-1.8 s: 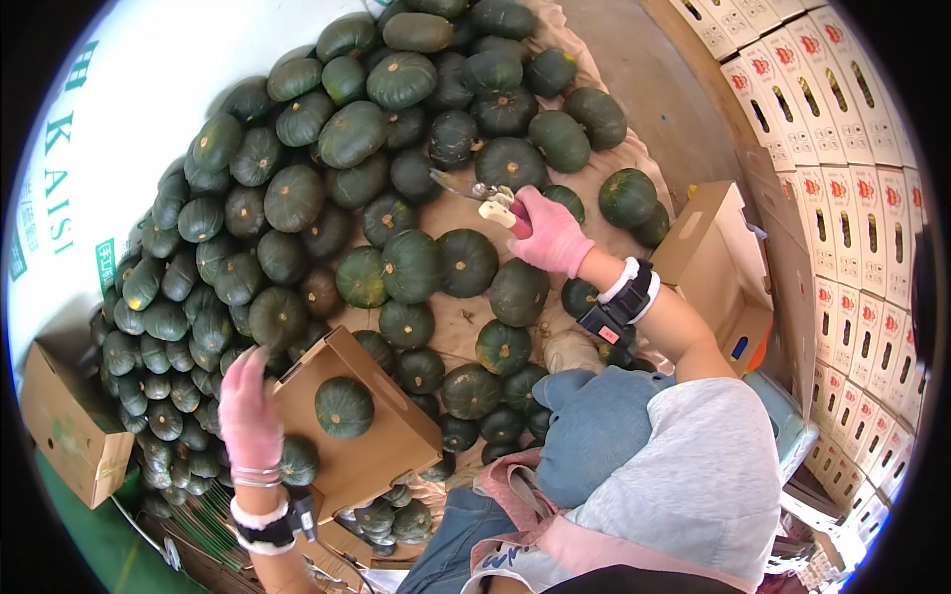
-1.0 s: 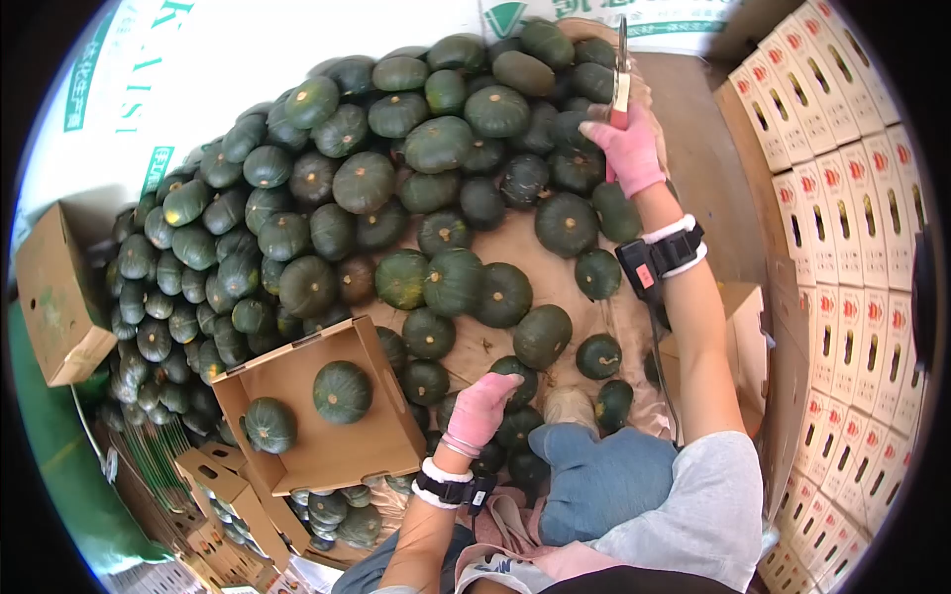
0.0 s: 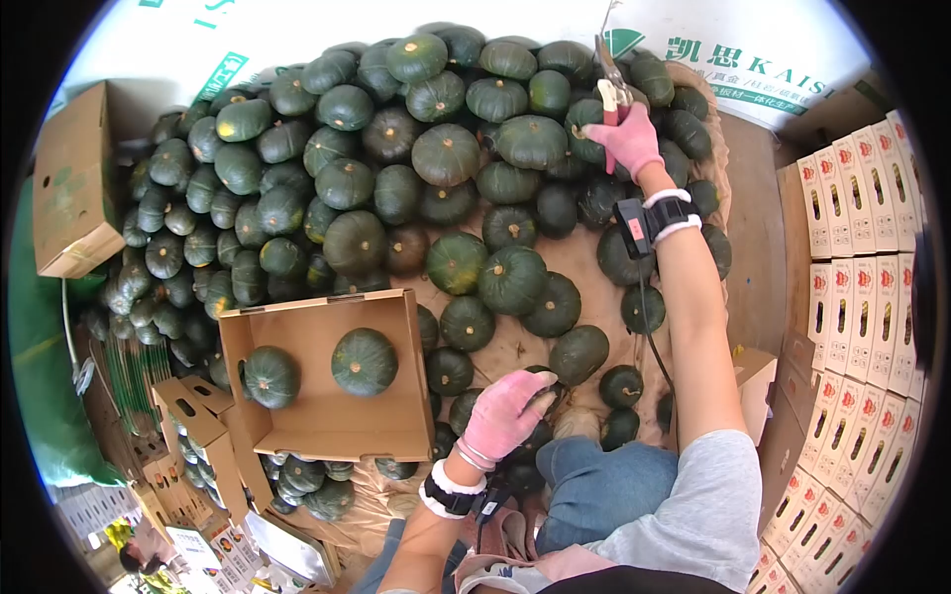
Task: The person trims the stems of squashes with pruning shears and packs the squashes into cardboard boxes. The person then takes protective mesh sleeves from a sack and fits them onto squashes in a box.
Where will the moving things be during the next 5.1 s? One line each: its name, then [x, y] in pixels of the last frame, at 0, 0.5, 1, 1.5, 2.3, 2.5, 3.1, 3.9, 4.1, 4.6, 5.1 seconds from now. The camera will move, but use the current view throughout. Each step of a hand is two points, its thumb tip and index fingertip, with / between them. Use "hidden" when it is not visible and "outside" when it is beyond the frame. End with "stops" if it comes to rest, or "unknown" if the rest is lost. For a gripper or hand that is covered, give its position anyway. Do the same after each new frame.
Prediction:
pruning shears with pink handles: [611, 92] [535, 286] [532, 311] [552, 290] [598, 86] [686, 103] [493, 266] [504, 293] [514, 289] [518, 301] [537, 289]
green striped squash: [590, 131] [475, 309] [440, 335] [348, 402] [335, 409] stops
green squash with a yellow patch: hidden hidden hidden hidden [620, 149] [621, 124] [440, 349] [313, 361] [311, 330] [312, 335] [289, 339]
dark blue-green squash: [270, 376] [270, 376] [270, 376] [270, 376] [270, 376] [270, 376] [270, 376] [270, 376] [270, 376] [268, 396] [277, 410]
left hand: [549, 398]/[551, 375] [399, 314]/[461, 267] [427, 417]/[390, 304] [372, 409]/[327, 381] [368, 422]/[312, 389] [384, 402]/[328, 373] [450, 385]/[409, 320] [311, 366]/[288, 352] [317, 336]/[285, 334] [283, 376]/[270, 371] [312, 356]/[295, 323]
right hand: [589, 127]/[623, 114] [563, 345]/[571, 269] [558, 337]/[547, 298] [577, 312]/[587, 291] [618, 109]/[633, 86] [647, 115]/[634, 102] [486, 340]/[472, 297] [505, 356]/[489, 314] [514, 348]/[501, 308] [514, 360]/[506, 317] [528, 345]/[528, 305]

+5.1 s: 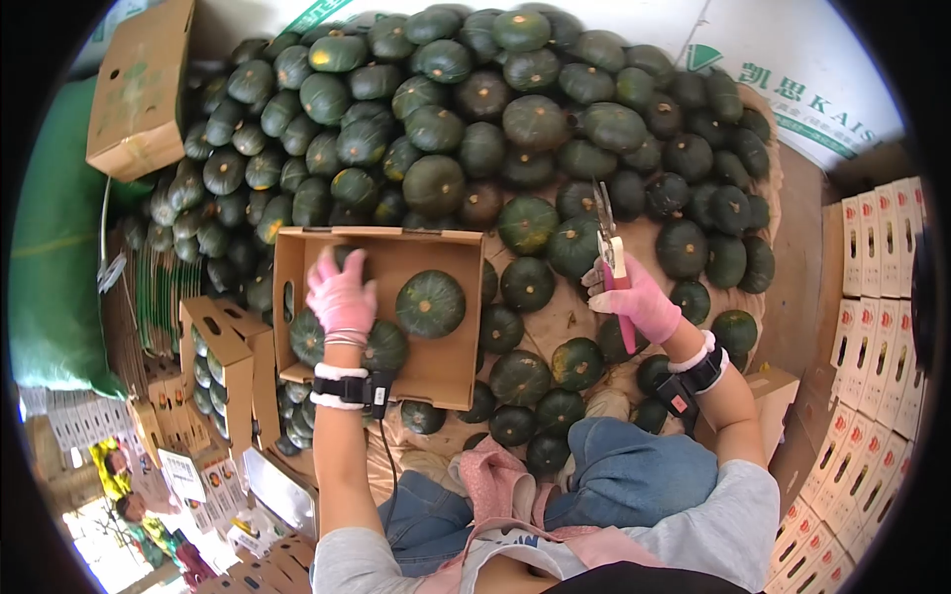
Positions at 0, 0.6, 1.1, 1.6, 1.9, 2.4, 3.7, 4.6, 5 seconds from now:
pruning shears with pink handles: [611, 252] [658, 176] [658, 197] [659, 231] [590, 268] [554, 294] [625, 238] [554, 76] [607, 247]
green squash with a yellow patch: [346, 267] [321, 270] stops
brownish-green squash: [535, 123] [535, 123] [539, 124] [531, 203] [501, 291] [477, 317] [382, 265] [385, 274] [385, 274]
left hand: [367, 288]/[358, 251] [541, 148]/[514, 142] [548, 123]/[519, 138] [511, 215]/[562, 197] [436, 287]/[504, 252] [405, 312]/[479, 271] [417, 271]/[375, 239] [558, 387]/[535, 338] [544, 278]/[490, 244]
right hand: [596, 302]/[598, 268] [631, 197]/[641, 195] [632, 220]/[642, 207] [638, 267]/[643, 220] [600, 305]/[611, 248] [596, 308]/[589, 246] [629, 260]/[646, 241] [589, 80]/[575, 52] [564, 276]/[579, 205]

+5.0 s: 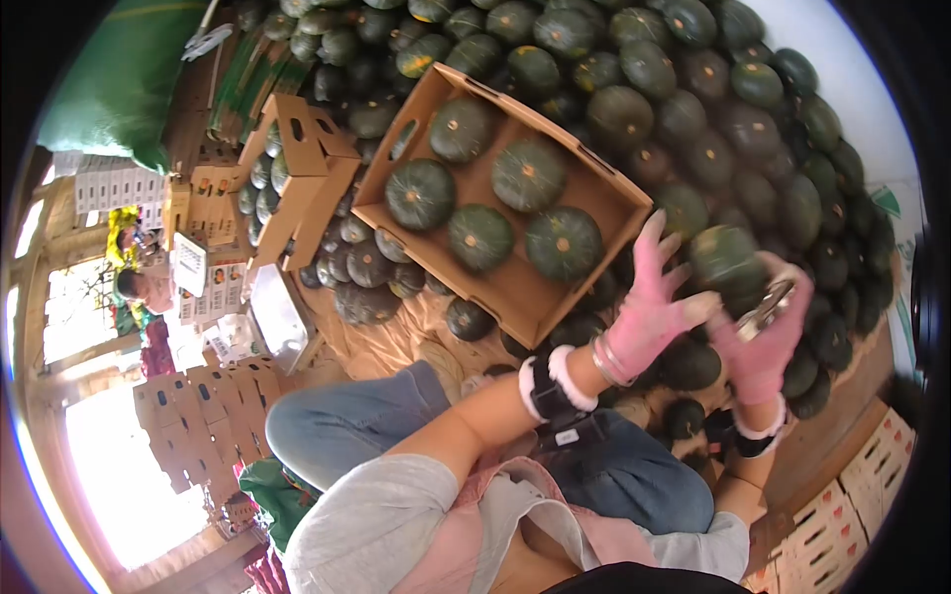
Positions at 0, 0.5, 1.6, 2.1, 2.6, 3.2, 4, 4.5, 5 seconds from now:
pruning shears with pink handles: [765, 309] [698, 330] [706, 313] [725, 288] [670, 291] [796, 573] [615, 410] [531, 293] [400, 192]
open brown cardboard box: [502, 200] [502, 200] [502, 200] [502, 200] [502, 200] [470, 203] [204, 213] [244, 190] [244, 190]
green squash with yellow mottling: [728, 264] [628, 293] [541, 272] [246, 164] stops
orange plastic stool: [323, 438] [323, 438] [323, 438] [323, 438] [323, 438] [323, 438] [323, 438] [323, 438] [345, 438]
left hand: [708, 296]/[665, 219] [605, 289]/[670, 252] [537, 277]/[512, 230] [214, 230]/[234, 207] [432, 261]/[448, 254] [418, 240]/[433, 226] [198, 263]/[209, 237] [299, 336]/[307, 336] [301, 426]/[301, 440]
right hand: [716, 303]/[767, 255] [694, 369]/[739, 328] [717, 338]/[736, 319] [691, 316]/[692, 296] [634, 311]/[635, 303] [741, 516]/[773, 435] [628, 424]/[570, 308] [546, 352]/[541, 287] [402, 221]/[421, 186]

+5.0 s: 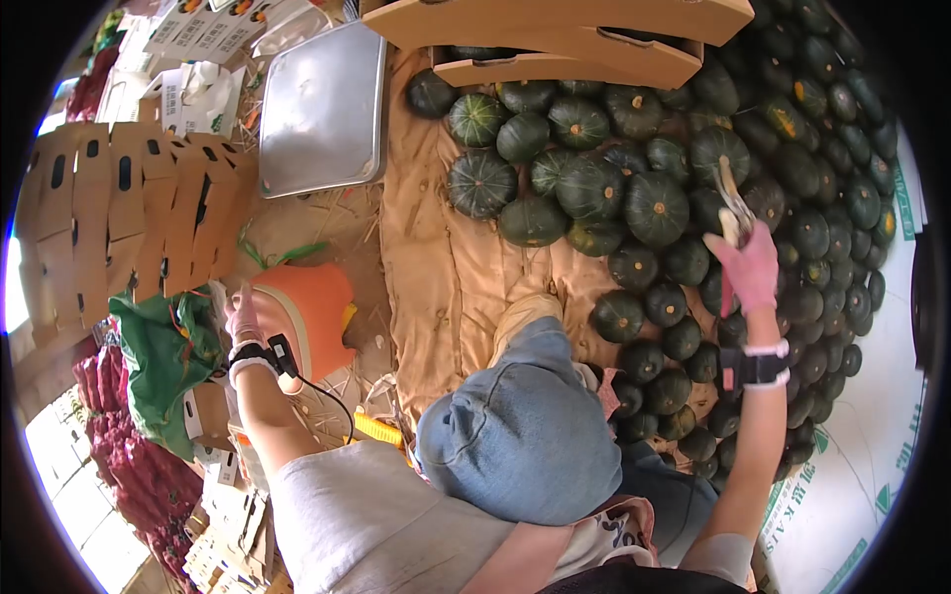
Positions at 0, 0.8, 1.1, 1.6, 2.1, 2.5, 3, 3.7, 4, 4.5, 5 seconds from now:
pruning shears with pink handles: [734, 220] [644, 156] [659, 163] [659, 163] [659, 163] [659, 163] [659, 163] hidden hidden hidden hidden
orange plastic stool: [297, 319] [344, 381] [362, 345] hidden hidden hidden hidden hidden hidden hidden hidden
left hand: [244, 282]/[229, 295] [319, 365]/[288, 352] [371, 310]/[347, 283] [421, 275]/[421, 245] [363, 273]/[403, 250] [288, 262]/[319, 246] [274, 306]/[297, 286] unknown
right hand: [711, 237]/[741, 231] [690, 147]/[707, 123] [792, 358]/[791, 337] outside/[654, 587] outside unknown

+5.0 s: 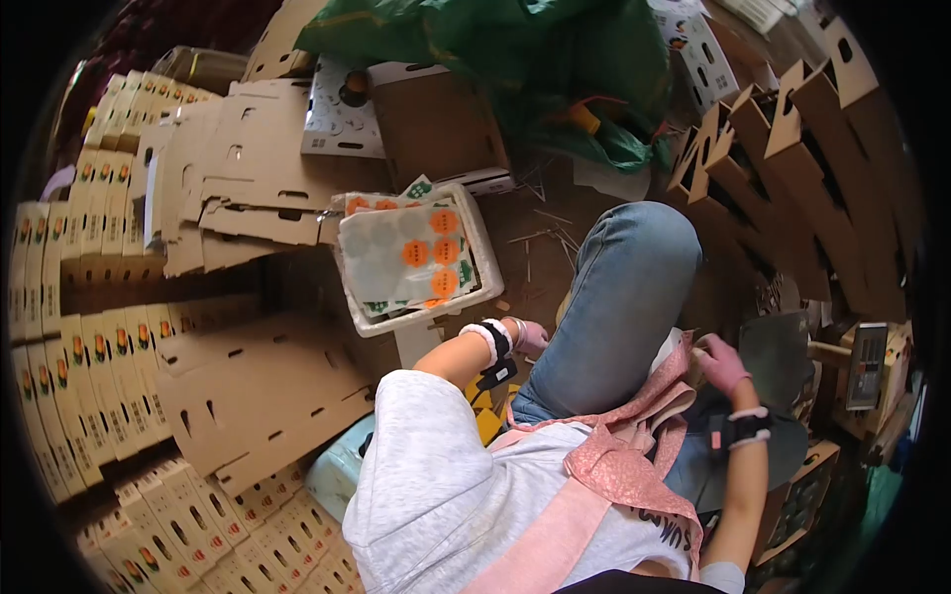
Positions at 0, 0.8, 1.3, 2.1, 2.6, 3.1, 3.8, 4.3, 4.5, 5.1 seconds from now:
green woven sack: [520, 62] [520, 62] [520, 62] [520, 62] [520, 62] [520, 62] [509, 30] [522, 29] [553, 92] [557, 79]
left hand: [551, 354]/[542, 352] [583, 298]/[582, 314] [564, 269]/[560, 290] [497, 143]/[503, 148] [406, 139]/[379, 152] [394, 160]/[389, 161] [470, 12]/[440, 6] [600, 190]/[622, 163] [353, 100]/[299, 111] [379, 133]/[391, 138]
right hand: [695, 352]/[698, 343] [639, 349]/[636, 358] [626, 323]/[625, 331] [637, 293]/[644, 291] [658, 341]/[670, 337] [658, 310]/[664, 300] [653, 255]/[661, 245] [672, 138]/[674, 117] [696, 236]/[692, 223] [673, 250]/[670, 250]

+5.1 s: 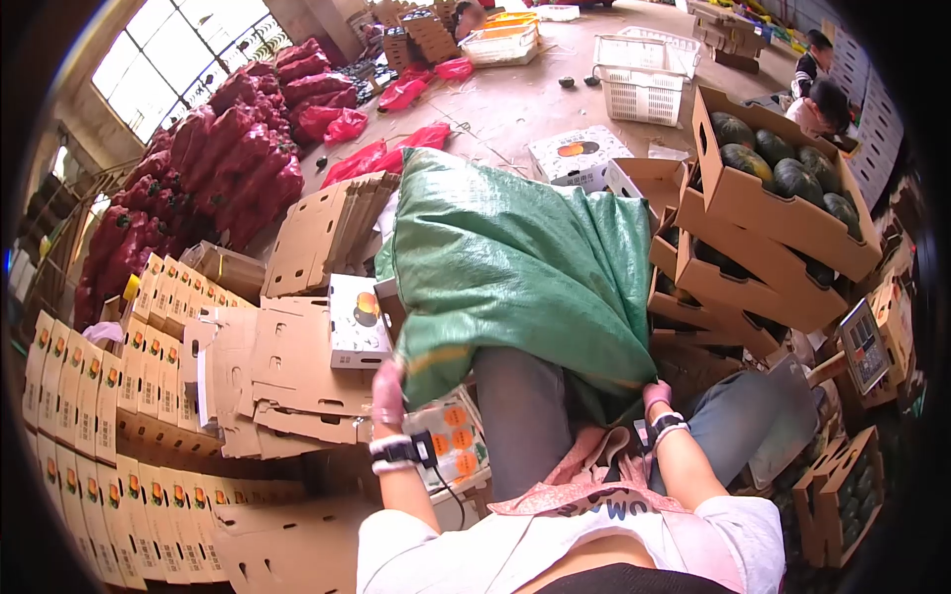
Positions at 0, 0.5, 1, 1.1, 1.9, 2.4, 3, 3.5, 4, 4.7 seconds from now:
green woven sack: [520, 275] [515, 190] [552, 251] [557, 247] [588, 96] [556, 155] [515, 202] [442, 143] [431, 163] [438, 170]
left hand: [395, 359]/[405, 360] [626, 219]/[602, 203] [460, 252]/[427, 197] [432, 249]/[413, 208] outside [585, 44]/outside [561, 227]/[535, 155] [494, 225]/[471, 179] [340, 144]/[356, 120] [303, 73]/[297, 72]
right hand: [647, 380]/[647, 380] [637, 297]/[704, 230] [753, 272]/[756, 254] [762, 272]/[761, 250] [794, 33]/[781, 4] [644, 16]/outside [531, 198]/[532, 159] [319, 210]/[330, 175] [576, 321]/[623, 250] [560, 245]/[592, 197]

